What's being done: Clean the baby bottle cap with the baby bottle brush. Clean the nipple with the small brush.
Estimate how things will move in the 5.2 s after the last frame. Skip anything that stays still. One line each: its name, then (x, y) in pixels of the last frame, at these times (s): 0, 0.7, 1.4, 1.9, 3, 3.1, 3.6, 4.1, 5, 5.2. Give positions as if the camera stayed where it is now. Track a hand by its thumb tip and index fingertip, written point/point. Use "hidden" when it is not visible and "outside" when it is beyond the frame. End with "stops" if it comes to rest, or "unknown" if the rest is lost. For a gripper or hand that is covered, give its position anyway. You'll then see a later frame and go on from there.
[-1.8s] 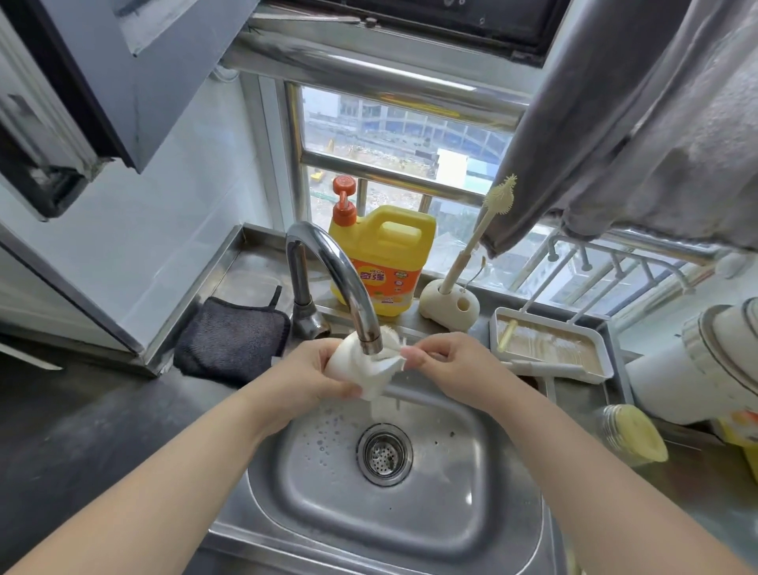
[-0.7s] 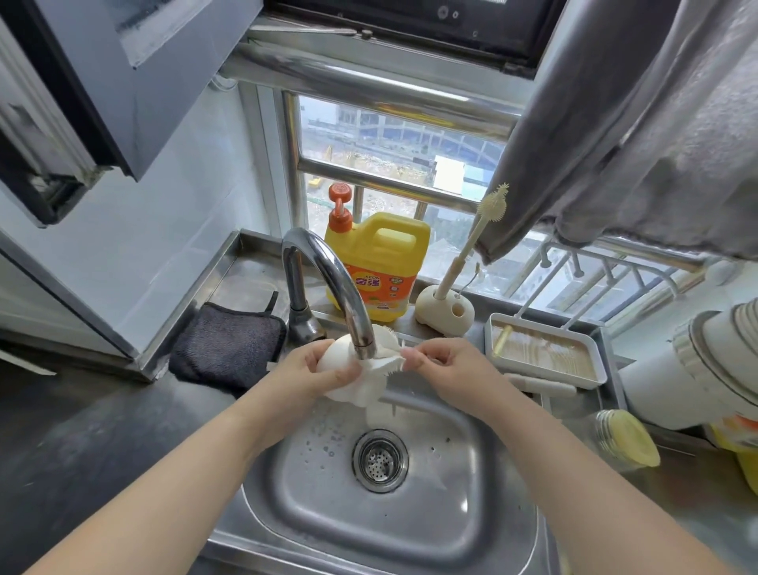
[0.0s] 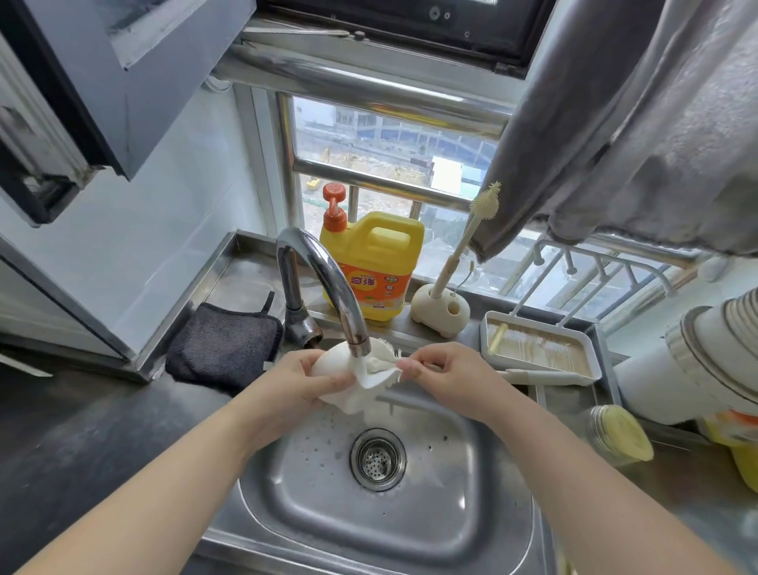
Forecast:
white baby bottle cap: (340, 376) (339, 382) (334, 384) (329, 392) (349, 391) (338, 381) (348, 397) (400, 426) (540, 339) (531, 344)
long white bottle brush: (380, 366) (372, 362) (360, 364) (380, 376) (383, 364) (375, 379) (397, 369) (470, 386) (607, 378) (619, 371)
left hand: (355, 386)/(359, 374) (358, 383)/(369, 364) (344, 371)/(344, 366) (340, 390)/(326, 384) (352, 415)/(348, 405) (337, 413)/(335, 410) (311, 436)/(332, 440) (383, 430)/(394, 432) (526, 336)/(529, 330) (527, 345)/(520, 342)
right hand: (396, 361)/(402, 383) (387, 359)/(392, 386) (377, 359)/(382, 385) (395, 368)/(405, 392) (400, 358)/(406, 383) (393, 369)/(402, 387) (437, 391)/(424, 376) (504, 410)/(496, 407) (639, 418)/(623, 397) (647, 409)/(628, 391)

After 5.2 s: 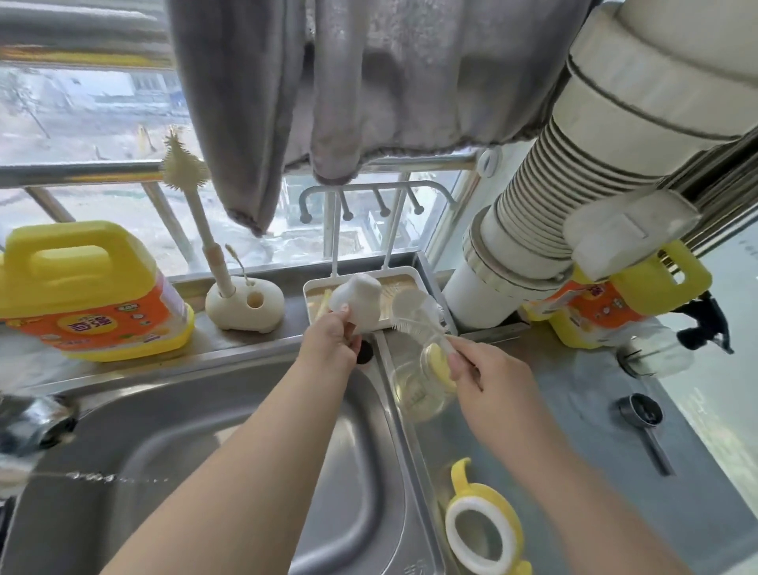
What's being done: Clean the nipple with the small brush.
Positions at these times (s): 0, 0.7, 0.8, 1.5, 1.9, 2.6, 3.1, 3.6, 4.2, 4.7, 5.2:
long white bottle brush: (419, 314) (423, 320) (436, 331) (527, 373) (513, 347) (122, 466) (87, 472) (38, 508) (87, 461) (111, 479) (138, 431)
yellow bottle nipple: (443, 365) (443, 365) (443, 365) (460, 364) (448, 329) (30, 521) (37, 517) (6, 542) (29, 525) (38, 509) (71, 495)
left hand: (349, 307)/(346, 304) (381, 361)/(377, 356) (403, 388)/(402, 375) (462, 381)/(455, 370) (446, 330)/(439, 336) (57, 513)/(40, 502) (71, 517)/(46, 529) (82, 521)/(66, 502) (79, 517)/(57, 496) (67, 481)/(77, 474) (84, 479)/(96, 469)
right hand: (450, 347)/(434, 330) (456, 345)/(441, 331) (469, 354)/(456, 339) (559, 419)/(544, 422) (545, 396)/(530, 368) (166, 487)/(164, 488) (116, 473)/(108, 449) (89, 517)/(82, 485) (143, 476)/(92, 469) (162, 498)/(136, 483) (182, 449)/(162, 429)

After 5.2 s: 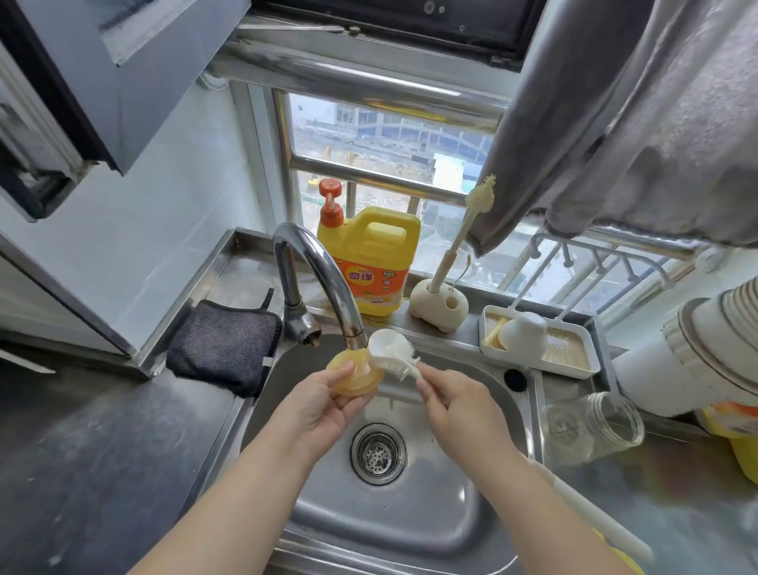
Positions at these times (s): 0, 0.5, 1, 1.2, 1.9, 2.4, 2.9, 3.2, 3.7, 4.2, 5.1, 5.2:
long white bottle brush: (393, 353) (383, 377) (375, 379) (379, 359) (359, 367) (354, 361) (374, 350) (357, 355) (372, 356) (373, 338) (362, 381) (362, 370)
yellow bottle nipple: (354, 372) (348, 362) (357, 357) (358, 384) (336, 382) (327, 372) (330, 355) (332, 368) (333, 354) (354, 397) (338, 362) (338, 367)
left hand: (357, 368)/(365, 364) (345, 346)/(358, 351) (361, 380)/(367, 376) (367, 384)/(375, 377) (347, 376)/(353, 371) (349, 374)/(340, 378) (340, 366)/(323, 361) (352, 386)/(342, 367) (354, 368)/(343, 346) (345, 408)/(362, 379) (352, 379)/(350, 343) (352, 384)/(358, 344)
right hand: (418, 377)/(404, 360) (407, 399)/(391, 379) (401, 398)/(385, 376) (403, 382)/(391, 368) (386, 385)/(374, 374) (383, 377)/(371, 363) (396, 369)/(386, 362) (384, 372)/(374, 363) (390, 381)/(378, 371) (372, 394)/(362, 412) (397, 394)/(376, 369) (397, 383)/(374, 359)

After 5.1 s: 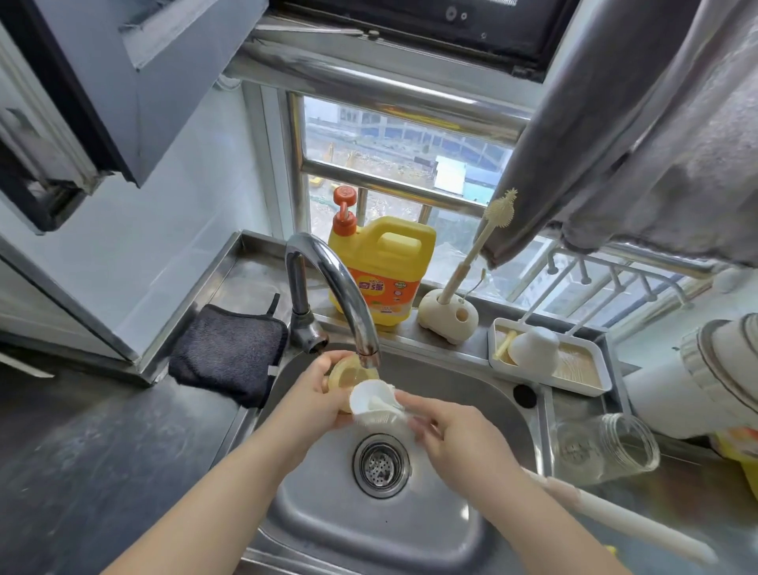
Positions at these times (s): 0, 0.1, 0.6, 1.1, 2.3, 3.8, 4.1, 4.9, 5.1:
long white bottle brush: (378, 403) (377, 391) (366, 397) (393, 399) (655, 476) (636, 485) stops
yellow bottle nipple: (348, 377) (348, 382) (372, 376) (341, 398) (528, 462) (369, 391) (358, 402) (352, 408) (351, 410)
small thin nipple brush: (477, 283) (477, 283) (477, 283) (477, 283) (477, 283) (409, 355) (378, 392) (376, 398) (377, 403)
left hand: (362, 394)/(361, 357) (362, 399)/(369, 358) (358, 363)/(377, 362) (331, 379)/(347, 370) (525, 460)/(532, 452) (370, 403)/(373, 373) (358, 417)/(362, 373) (348, 417)/(357, 377) (349, 420)/(364, 377)
right hand: (409, 413)/(388, 386) (410, 401)/(386, 375) (380, 410)/(361, 396) (426, 424)/(412, 420) (670, 525)/(660, 518) (432, 367)/(423, 374) (409, 404)/(393, 392) (387, 399)/(378, 407) (388, 409)/(380, 427)

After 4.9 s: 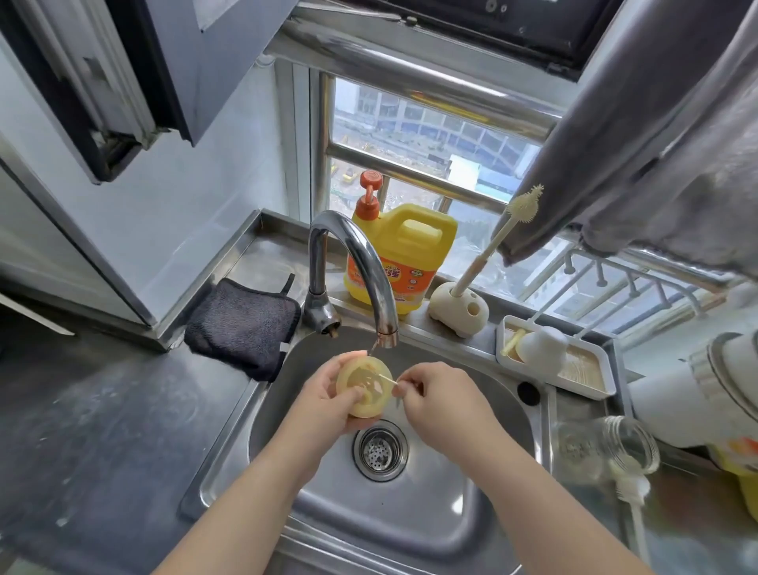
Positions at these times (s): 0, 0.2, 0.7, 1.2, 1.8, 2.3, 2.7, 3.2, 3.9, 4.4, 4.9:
yellow bottle nipple: (364, 387) (363, 388) (366, 394) (362, 387) (380, 380) (384, 374) (376, 375) (370, 374) (378, 377) (366, 375) (365, 374)
small thin nipple brush: (387, 379) (389, 384) (378, 380) (370, 380) (385, 369) (391, 368) (385, 371) (395, 395) (392, 390) (378, 401) (408, 384)
left hand: (359, 396)/(371, 358) (360, 398)/(378, 358) (379, 401)/(374, 347) (365, 373)/(374, 370) (379, 368)/(394, 365) (384, 357)/(395, 361) (378, 360)/(387, 360) (366, 370)/(377, 355) (376, 395)/(388, 354) (362, 396)/(377, 358) (353, 371)/(356, 356)
right hand: (400, 381)/(390, 388) (400, 390)/(391, 406) (379, 382)/(367, 396) (379, 390)/(361, 403) (384, 378)/(377, 395) (397, 380)/(387, 391) (395, 383)/(383, 395) (413, 393)/(405, 399) (401, 396)/(391, 413) (396, 401)/(380, 416) (419, 390)/(410, 394)

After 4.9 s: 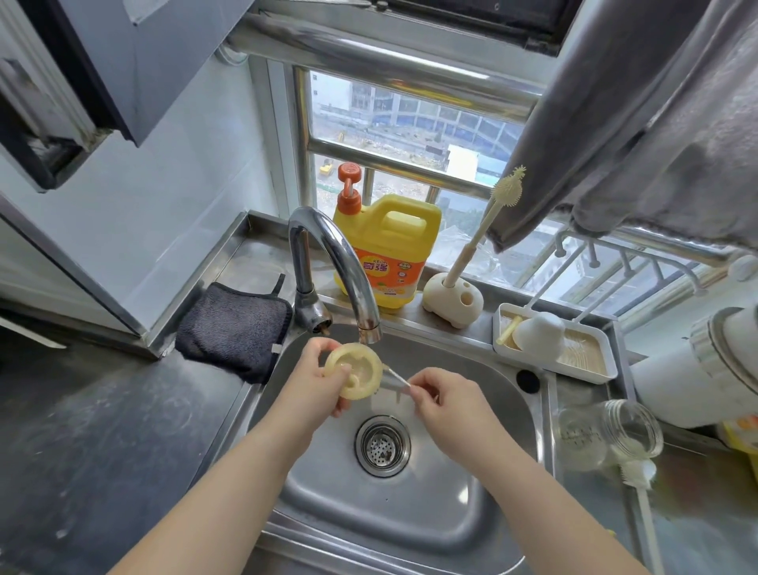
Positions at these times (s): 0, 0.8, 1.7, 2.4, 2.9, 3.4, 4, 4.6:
yellow bottle nipple: (354, 371) (373, 395) (354, 356) (347, 352) (348, 348) (342, 347) (349, 352) (349, 352)
small thin nipple brush: (399, 378) (387, 368) (382, 349) (376, 349) (381, 345) (370, 345) (377, 348) (377, 346)
left hand: (343, 368)/(344, 353) (380, 393)/(375, 387) (362, 350)/(358, 358) (362, 366)/(352, 361) (358, 361)/(351, 354) (367, 360)/(351, 328) (357, 354)/(360, 341) (370, 370)/(360, 343)
right hand: (409, 384)/(401, 389) (383, 379)/(376, 391) (390, 338)/(386, 342) (376, 340)/(374, 348) (386, 337)/(380, 342) (376, 338)/(375, 348) stops

